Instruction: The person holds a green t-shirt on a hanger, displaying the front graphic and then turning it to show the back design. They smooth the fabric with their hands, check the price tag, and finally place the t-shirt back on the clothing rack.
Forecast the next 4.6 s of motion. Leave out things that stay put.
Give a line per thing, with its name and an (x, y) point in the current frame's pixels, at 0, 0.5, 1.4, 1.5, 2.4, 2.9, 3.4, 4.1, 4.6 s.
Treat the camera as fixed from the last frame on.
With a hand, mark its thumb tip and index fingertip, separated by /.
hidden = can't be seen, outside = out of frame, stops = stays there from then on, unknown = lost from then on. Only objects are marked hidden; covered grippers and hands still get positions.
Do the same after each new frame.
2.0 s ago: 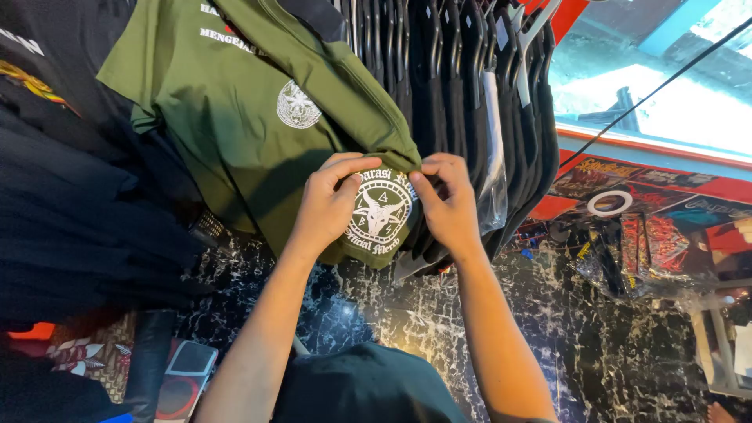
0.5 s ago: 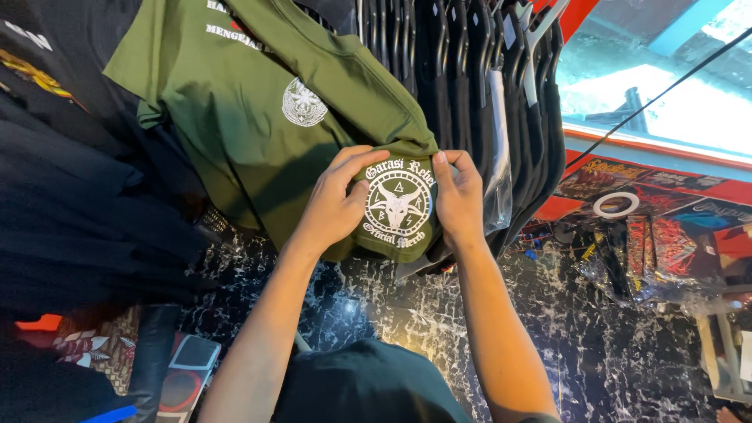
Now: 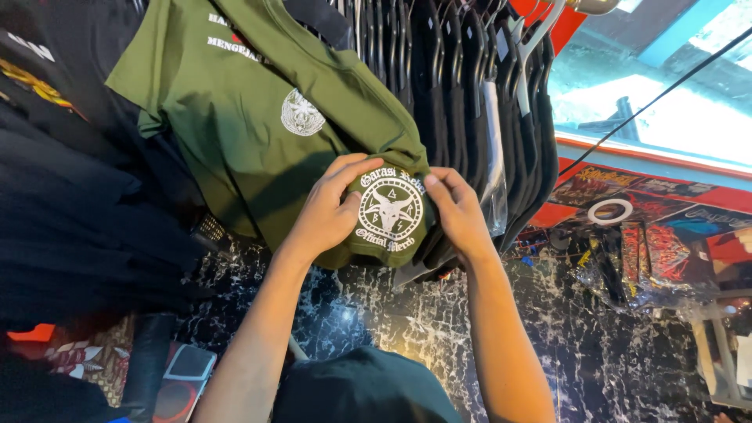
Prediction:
green graphic t-shirt on a black hanger: (282, 129) (284, 132) (287, 131) (287, 133) (281, 132) (275, 141) (284, 152) (179, 262) outside
left hand: (353, 197)/(382, 163) (360, 197)/(384, 157) (353, 196)/(383, 153) (352, 197)/(382, 155) (361, 203)/(377, 163) (353, 206)/(365, 170) (340, 216)/(350, 181) (113, 316)/(132, 290) outside
right hand: (423, 176)/(414, 176) (441, 167)/(435, 171) (444, 161)/(436, 161) (442, 163)/(434, 163) (435, 170)/(427, 169) (423, 177)/(413, 169) (389, 144)/(384, 143) outside/(123, 364) outside

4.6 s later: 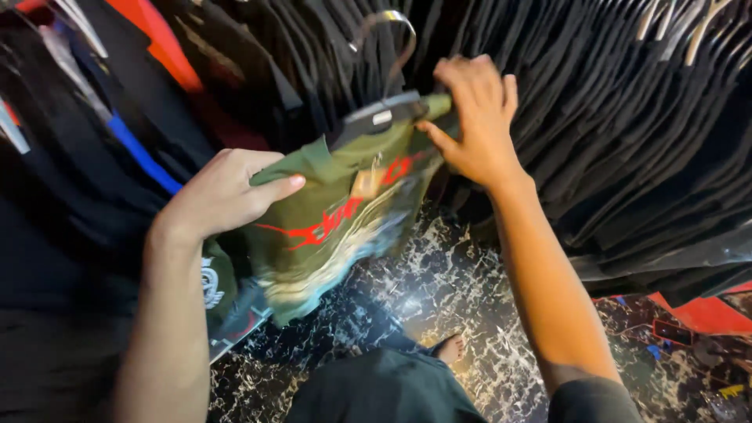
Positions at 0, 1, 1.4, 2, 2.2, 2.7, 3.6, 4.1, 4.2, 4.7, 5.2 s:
green graphic t-shirt on a black hanger: (341, 217) (521, 177) (582, 160) (619, 123) (623, 96) (644, 9) outside outside outside (658, 4) (655, 9)
left hand: (299, 182)/(275, 199) (344, 103)/(343, 109) (403, 63)/(404, 66) (441, 10)/(440, 9) outside outside outside (616, 4)/outside (611, 11)/outside (657, 78)/(674, 41) (648, 91)/(673, 56)
right hand: (420, 125)/(436, 71) (726, 128)/(731, 121) outside outside outside outside outside (638, 56)/(674, 25) (641, 75)/(685, 44) (679, 76)/(708, 47) (691, 78)/(711, 51)

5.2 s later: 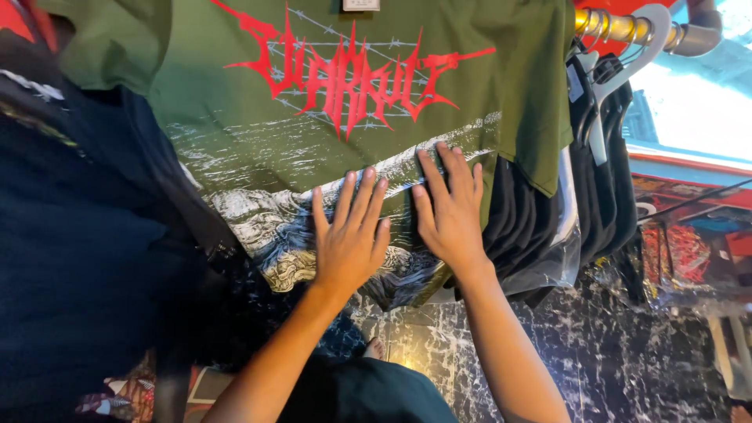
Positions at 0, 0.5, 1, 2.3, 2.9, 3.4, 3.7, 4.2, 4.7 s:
green graphic t-shirt on a black hanger: (341, 129) (344, 139) (323, 124) (314, 119) (316, 109) (330, 112) (322, 117) (337, 102) (345, 128)
left hand: (387, 218)/(387, 179) (370, 240)/(365, 203) (297, 191)/(306, 174) outside outside outside outside (324, 137)/(328, 100) (304, 227)/(282, 192)
right hand: (417, 188)/(420, 153) (425, 204)/(437, 175) (435, 91)/(431, 91) (446, 21)/(457, 29) (453, 17)/outside outside outside (396, 159)/(406, 118) (399, 238)/(414, 198)

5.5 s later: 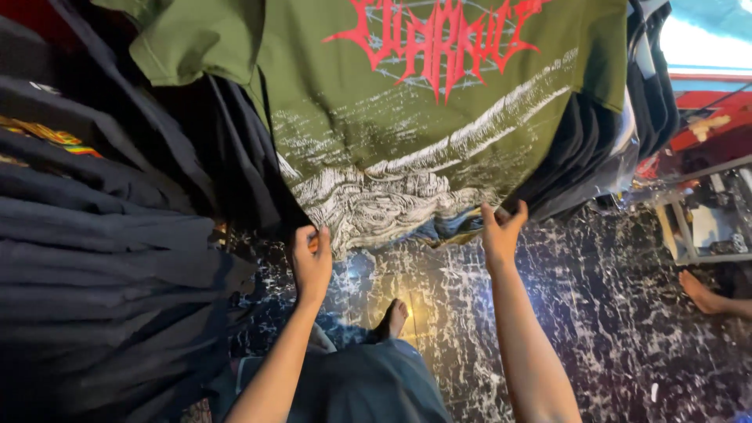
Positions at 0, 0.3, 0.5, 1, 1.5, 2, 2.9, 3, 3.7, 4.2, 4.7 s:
green graphic t-shirt on a black hanger: (411, 106) (402, 123) (403, 148) (409, 226) (410, 243) (401, 231) (401, 278) (398, 284) (399, 299) (403, 298) (395, 315)
left hand: (325, 231)/(319, 231) (330, 243)/(312, 233) (316, 254)/(291, 248) (362, 354)/(322, 349) (331, 366)/(307, 346) (314, 378)/(298, 372) (287, 411)/(267, 397) (275, 422)/(267, 411) outside/(297, 419) outside outside
right hand: (485, 206)/(525, 203) (479, 230)/(481, 227) (498, 255)/(497, 252) (496, 308)/(494, 303) (508, 316)/(507, 303) (502, 343)/(503, 329) (510, 342)/(506, 330) (520, 332)/(515, 333) (515, 377)/(514, 355) (514, 398)/(517, 362) outside/(509, 387)

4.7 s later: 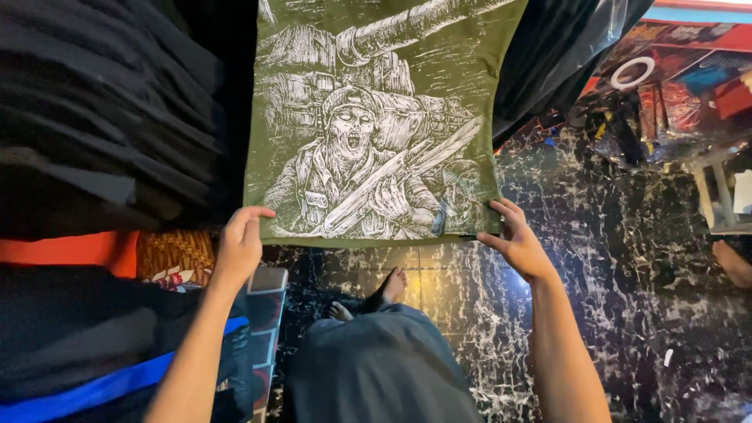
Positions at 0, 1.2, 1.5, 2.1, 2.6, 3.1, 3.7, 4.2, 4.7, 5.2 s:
green graphic t-shirt on a black hanger: (376, 92) (373, 95) (372, 102) (374, 109) (374, 102) (372, 100) (377, 90) (372, 58) outside outside
left hand: (253, 218)/(272, 214) (243, 239)/(260, 207) (248, 242)/(255, 227) (258, 240)/(263, 234) (258, 238)/(264, 227) (265, 237)/(269, 221) (275, 226)/(279, 207) (271, 218)/(273, 204) outside outside
right hand: (474, 239)/(489, 205) (523, 228)/(520, 208) (513, 239)/(514, 224) (498, 234)/(502, 224) (493, 228)/(496, 215) (485, 224)/(486, 212) (482, 205)/(478, 194) (473, 200)/(470, 194) outside outside

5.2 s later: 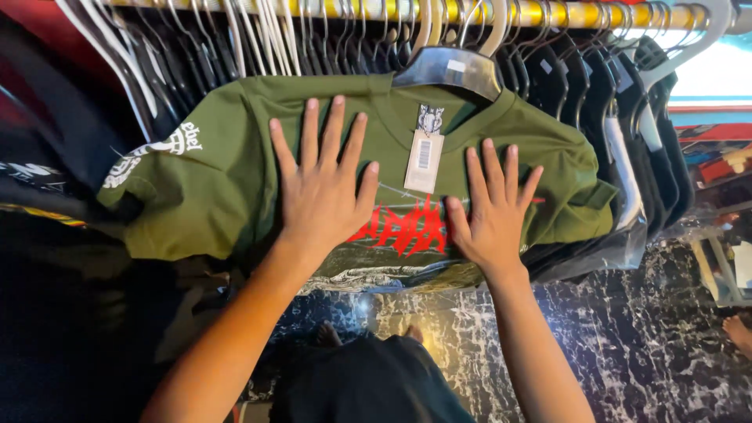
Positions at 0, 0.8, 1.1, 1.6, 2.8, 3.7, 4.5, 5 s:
green graphic t-shirt on a black hanger: (388, 194) (429, 158) (419, 152) (411, 150) (409, 185) (388, 199) (412, 266) (417, 285)
left hand: (375, 168)/(363, 113) outside outside outside outside (321, 330)/(306, 329) (265, 413)/(258, 406) outside/(250, 419)
right hand: (451, 197)/(470, 151) (580, 14)/outside outside outside (508, 32)/(534, 5) (486, 307)/(492, 306) (555, 368)/(553, 370) (566, 380)/(561, 381)

